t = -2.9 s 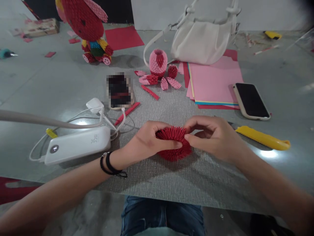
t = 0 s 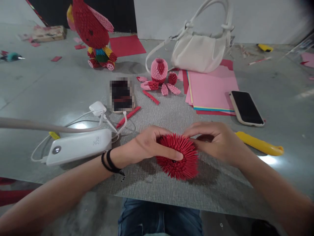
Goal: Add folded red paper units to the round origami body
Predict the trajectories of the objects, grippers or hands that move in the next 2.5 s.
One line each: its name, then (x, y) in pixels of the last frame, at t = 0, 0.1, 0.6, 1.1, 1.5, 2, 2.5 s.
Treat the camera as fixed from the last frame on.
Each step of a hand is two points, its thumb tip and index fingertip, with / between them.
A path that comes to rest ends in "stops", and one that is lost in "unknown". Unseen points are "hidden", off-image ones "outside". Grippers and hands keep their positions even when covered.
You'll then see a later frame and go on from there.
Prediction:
round red origami body: (178, 156) (177, 154) (174, 145) (174, 148) (174, 148) (174, 149) (171, 146)
folded red paper unit: hidden hidden (193, 128) (191, 135) (191, 134) (191, 137) (184, 136)
left hand: (185, 160)/(188, 149) (185, 158)/(188, 147) (183, 145)/(182, 137) (184, 149)/(184, 140) (182, 151)/(183, 142) (183, 153)/(183, 144) (184, 147)/(177, 144)
right hand: (186, 140)/(180, 143) (185, 138)/(181, 140) (192, 127)/(191, 125) (189, 132)/(187, 133) (189, 135)/(187, 134) (190, 135)/(188, 137) (181, 141)/(182, 138)

